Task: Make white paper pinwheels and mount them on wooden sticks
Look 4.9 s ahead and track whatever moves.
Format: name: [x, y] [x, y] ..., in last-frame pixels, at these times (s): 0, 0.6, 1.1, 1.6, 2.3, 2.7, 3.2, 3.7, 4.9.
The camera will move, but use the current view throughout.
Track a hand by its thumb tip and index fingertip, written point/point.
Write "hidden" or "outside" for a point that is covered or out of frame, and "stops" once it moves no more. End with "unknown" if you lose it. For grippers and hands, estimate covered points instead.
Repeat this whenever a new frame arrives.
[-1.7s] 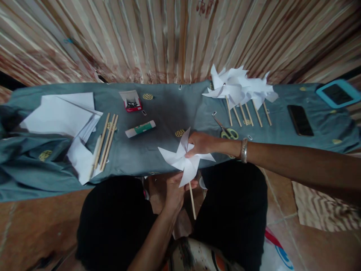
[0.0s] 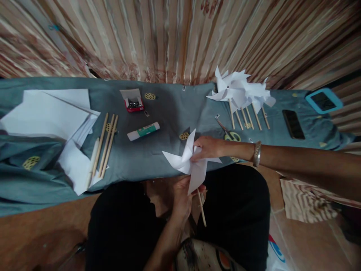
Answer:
white paper pinwheel on a wooden stick: [191, 160] [191, 147] [186, 101] [185, 99] [193, 95] [191, 96] [198, 101] stops
left hand: [199, 180]/[200, 180] [204, 168]/[198, 172] [189, 124]/[191, 122] [191, 120]/[187, 121] [199, 122]/[194, 122] [199, 125]/[194, 125] [204, 130]/[198, 129] stops
right hand: [192, 162]/[195, 159] [200, 139]/[196, 147] [214, 119]/[206, 129] [191, 144]/[191, 151] [195, 139]/[196, 144] [208, 127]/[204, 137] [221, 104]/[217, 106] [216, 111]/[213, 113] [203, 121]/[200, 124]

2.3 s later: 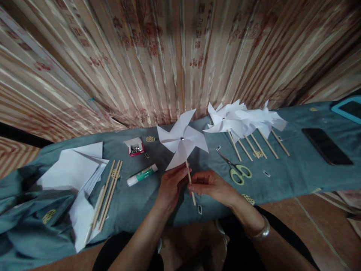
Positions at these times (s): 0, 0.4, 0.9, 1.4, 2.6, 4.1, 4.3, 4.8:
white paper pinwheel on a wooden stick: [182, 141] [181, 141] [190, 144] [188, 143] [189, 144] [187, 143] stops
left hand: [191, 169]/[188, 165] [191, 171]/[189, 168] [197, 176]/[194, 172] [197, 174]/[192, 170] [197, 176]/[194, 172] [194, 174]/[190, 170] stops
right hand: [186, 190]/[192, 192] [198, 175]/[200, 182] [212, 146]/[212, 144] [207, 155]/[208, 152] [194, 167]/[195, 167] [212, 149]/[213, 150] [210, 152]/[210, 152] [206, 157]/[208, 155]

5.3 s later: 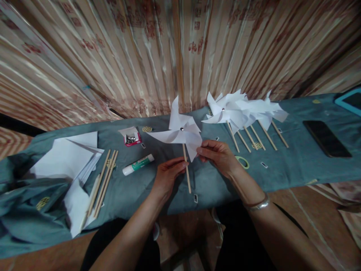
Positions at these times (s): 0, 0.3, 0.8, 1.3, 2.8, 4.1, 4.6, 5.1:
right hand: [196, 151]/[199, 151] [192, 153]/[193, 154] [188, 155]/[191, 160] [210, 132]/[210, 128] [201, 143]/[201, 144] [195, 148]/[196, 151] stops

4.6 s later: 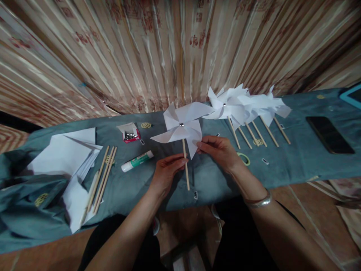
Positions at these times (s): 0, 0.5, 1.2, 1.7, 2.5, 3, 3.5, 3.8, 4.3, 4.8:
white paper pinwheel on a wooden stick: [182, 128] [181, 128] [182, 128] [185, 128] [192, 129] [188, 128] [183, 127] stops
right hand: [195, 144]/[197, 148] [195, 146]/[196, 150] [192, 147]/[193, 150] [187, 152]/[189, 155] [220, 124]/[219, 126] [214, 130]/[215, 132] [208, 135]/[209, 138] [205, 138]/[206, 141] [199, 141]/[201, 147] [195, 145]/[196, 150]

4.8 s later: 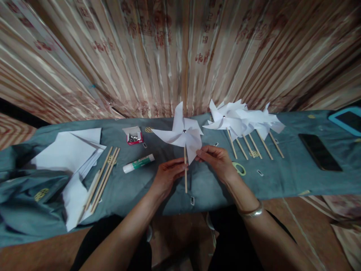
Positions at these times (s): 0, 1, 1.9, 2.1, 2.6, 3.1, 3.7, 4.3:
right hand: [196, 152]/[197, 157] [186, 158]/[189, 162] [207, 141]/[208, 143] [203, 143]/[206, 147] [197, 149]/[198, 153] [191, 153]/[192, 157] [186, 162]/[188, 167] [190, 173]/[189, 176]

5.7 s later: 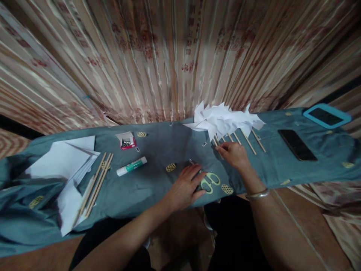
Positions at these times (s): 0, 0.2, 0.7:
left hand: [206, 193]/[208, 175] [202, 198]/[205, 177] [199, 196]/[201, 179]

